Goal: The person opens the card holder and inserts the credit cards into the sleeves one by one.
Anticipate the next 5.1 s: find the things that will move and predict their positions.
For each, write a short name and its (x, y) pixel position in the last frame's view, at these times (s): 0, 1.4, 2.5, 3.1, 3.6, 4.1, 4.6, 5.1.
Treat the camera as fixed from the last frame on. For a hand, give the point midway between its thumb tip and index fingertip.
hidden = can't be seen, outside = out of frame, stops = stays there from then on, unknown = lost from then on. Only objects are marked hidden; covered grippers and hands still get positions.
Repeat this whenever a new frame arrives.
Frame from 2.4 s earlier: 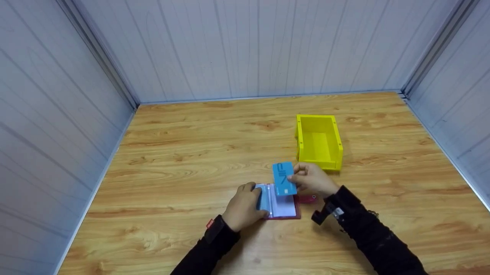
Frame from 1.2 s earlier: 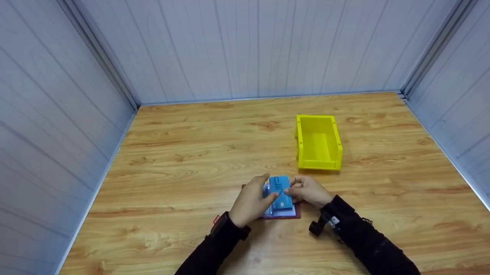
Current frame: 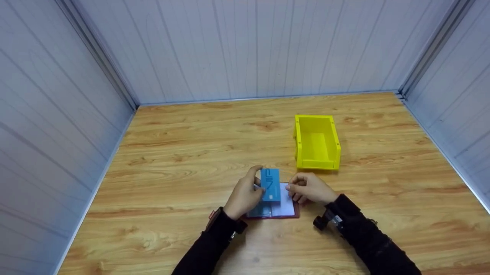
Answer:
blue credit card: (270, 185) (264, 193) (269, 198) (276, 198) (281, 198) stops
left hand: (261, 176) (254, 186) (259, 189) (266, 189) (273, 191) (276, 191) (274, 201) (256, 188)
right hand: (285, 188) (291, 197) stops

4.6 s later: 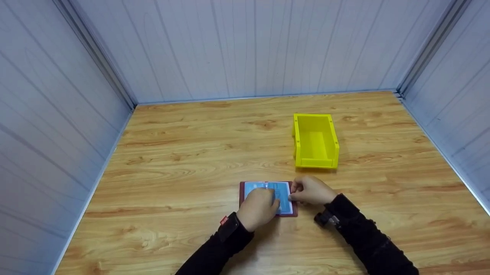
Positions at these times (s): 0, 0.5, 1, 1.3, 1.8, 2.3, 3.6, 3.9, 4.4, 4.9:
red card holder: (269, 199) (269, 199) (269, 200) (270, 201) (269, 200) (275, 199) (281, 199) stops
left hand: (272, 200) (254, 187) (249, 186) (248, 184) (249, 181) (265, 178) (277, 197) stops

